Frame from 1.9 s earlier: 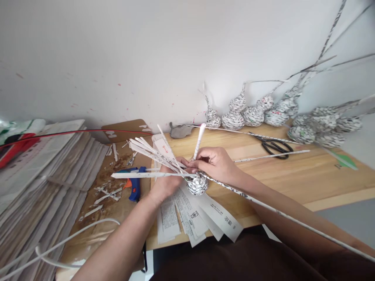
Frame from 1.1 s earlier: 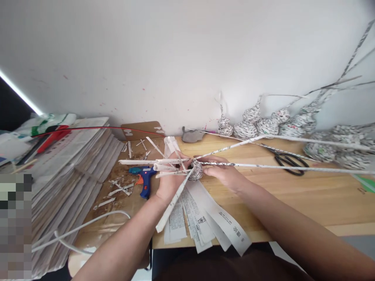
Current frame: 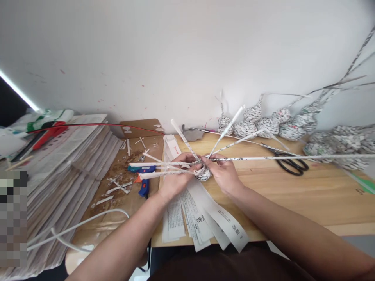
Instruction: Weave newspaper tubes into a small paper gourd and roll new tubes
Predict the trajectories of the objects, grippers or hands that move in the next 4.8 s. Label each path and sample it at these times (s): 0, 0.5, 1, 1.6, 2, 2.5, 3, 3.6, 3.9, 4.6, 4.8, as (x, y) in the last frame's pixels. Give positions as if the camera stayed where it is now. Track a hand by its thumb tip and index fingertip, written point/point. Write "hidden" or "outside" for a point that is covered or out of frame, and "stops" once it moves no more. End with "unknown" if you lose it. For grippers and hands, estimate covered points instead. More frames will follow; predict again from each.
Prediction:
partly woven newspaper gourd with spokes: (202, 171) (205, 170) (203, 172) (197, 172) (198, 176) (201, 178) (203, 180) (202, 181) stops
left hand: (201, 167)/(200, 159) (197, 166)/(198, 157) (197, 163)/(197, 162) (196, 164)/(194, 159) (197, 165)/(195, 161) (197, 167)/(198, 166) stops
right hand: (202, 158)/(204, 160) (205, 157)/(208, 161) (202, 159)/(206, 162) (199, 164)/(199, 164) (198, 165)/(199, 163) (199, 166)/(200, 166) (200, 163)/(204, 167) (203, 158)/(206, 164) (202, 162)/(204, 165) (200, 168)/(201, 165) (200, 167)/(200, 164)

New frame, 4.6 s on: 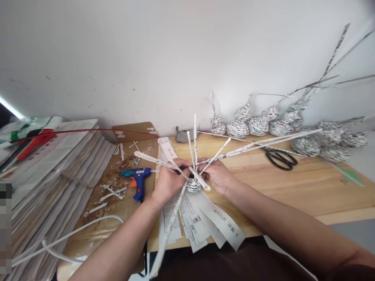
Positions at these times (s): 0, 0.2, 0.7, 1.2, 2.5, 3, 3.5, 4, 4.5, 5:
partly woven newspaper gourd with spokes: (194, 183) (194, 183) (196, 180) (194, 182) (194, 181) (193, 177) stops
left hand: (191, 169)/(194, 167) (189, 168)/(194, 167) (191, 163)/(190, 165) (190, 163)/(189, 167) (190, 165)/(190, 162) (188, 164)/(190, 161) (186, 160)/(189, 160) (185, 159)/(188, 160) (192, 162)/(190, 163) (188, 161)/(187, 165)

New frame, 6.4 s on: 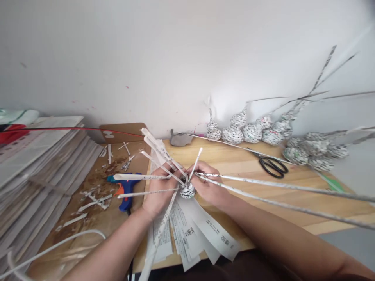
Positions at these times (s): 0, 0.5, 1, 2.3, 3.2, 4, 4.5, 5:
partly woven newspaper gourd with spokes: (187, 189) (187, 192) (189, 186) (189, 179) (193, 178) (189, 180) (189, 181) (190, 184)
left hand: (183, 171)/(183, 171) (186, 170)/(182, 172) (184, 170)/(183, 160) (184, 170)/(183, 164) (190, 179)/(188, 163) (183, 168)/(180, 172) (185, 169)/(180, 169) (188, 170)/(182, 163)
right hand: (192, 175)/(189, 174) (192, 177)/(189, 176) (189, 172)/(188, 172) (191, 170)/(191, 170) (193, 165)/(197, 170) (190, 169)/(193, 168) stops

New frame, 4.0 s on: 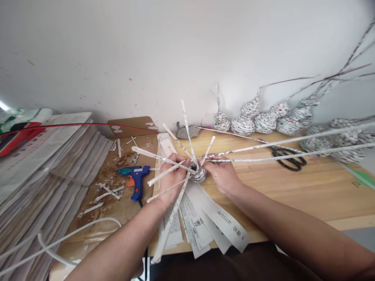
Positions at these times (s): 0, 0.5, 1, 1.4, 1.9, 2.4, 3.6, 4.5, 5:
partly woven newspaper gourd with spokes: (197, 173) (197, 173) (198, 176) (200, 175) (204, 165) (202, 170) (201, 176) stops
left hand: (191, 160)/(187, 164) (193, 161)/(188, 161) (196, 162)/(189, 156) (196, 161)/(188, 156) (189, 160)/(186, 155) (178, 150)/(182, 157) (194, 163)/(188, 164) (195, 168)/(191, 169) (196, 165)/(192, 166)
right hand: (198, 161)/(201, 161) (198, 161)/(200, 161) (198, 161)/(200, 162) (199, 159)/(200, 160) (206, 151)/(208, 154) (202, 157)/(204, 160) (199, 161)/(200, 163) (197, 163)/(199, 165) (199, 160)/(200, 163)

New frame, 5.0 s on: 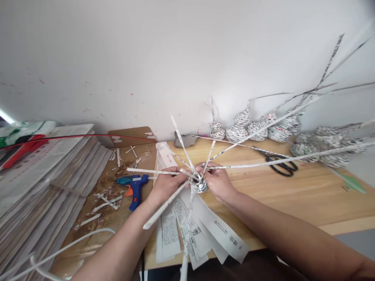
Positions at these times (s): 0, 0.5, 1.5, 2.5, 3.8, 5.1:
right hand: (195, 167)/(196, 171) (196, 166)/(198, 171) (192, 174)/(194, 176) (194, 171)/(194, 172) (197, 173)/(197, 175) (194, 170)/(200, 176)

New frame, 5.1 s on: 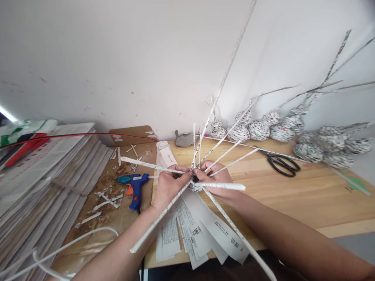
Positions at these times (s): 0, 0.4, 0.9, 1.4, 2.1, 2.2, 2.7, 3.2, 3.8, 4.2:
partly woven newspaper gourd with spokes: (197, 182) (198, 182) (196, 181) (194, 181) (192, 180) (192, 180) (189, 178) (192, 186) stops
left hand: (193, 172)/(187, 172) (195, 172)/(191, 174) (192, 170)/(186, 171) (188, 172)/(189, 171) (192, 165)/(194, 167) (194, 164)/(193, 168) (185, 163)/(182, 168) (186, 165)/(186, 169) (189, 169)/(186, 168) (192, 173)/(191, 168)
right hand: (194, 170)/(200, 176) (197, 165)/(204, 177) (198, 167)/(198, 170) (194, 175)/(192, 172) (195, 177)/(191, 175) (195, 177)/(191, 174) (201, 184)/(186, 169) (199, 171)/(194, 169) (198, 173)/(194, 171) (194, 168)/(195, 164)

